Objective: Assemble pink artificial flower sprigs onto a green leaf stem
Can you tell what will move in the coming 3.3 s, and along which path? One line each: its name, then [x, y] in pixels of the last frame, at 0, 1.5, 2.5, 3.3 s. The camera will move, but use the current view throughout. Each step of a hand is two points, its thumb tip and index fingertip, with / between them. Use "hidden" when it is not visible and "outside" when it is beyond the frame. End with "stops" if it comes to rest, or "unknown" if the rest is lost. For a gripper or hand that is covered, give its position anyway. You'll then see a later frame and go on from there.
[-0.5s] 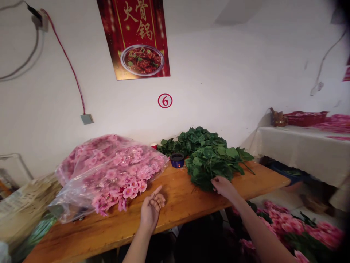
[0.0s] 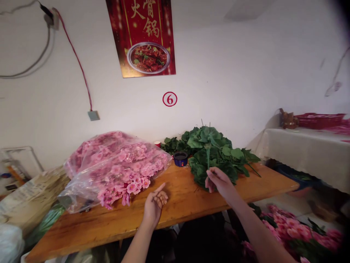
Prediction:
green leaf stem: [208, 150] [174, 183] [174, 185] [173, 186]
left hand: [158, 192]/[165, 184] [173, 200]/[175, 188] [176, 200]/[181, 197] [176, 202]/[182, 199]
right hand: [209, 171]/[209, 175] [174, 197]/[174, 190] [175, 195]/[174, 193] [175, 195]/[174, 196]

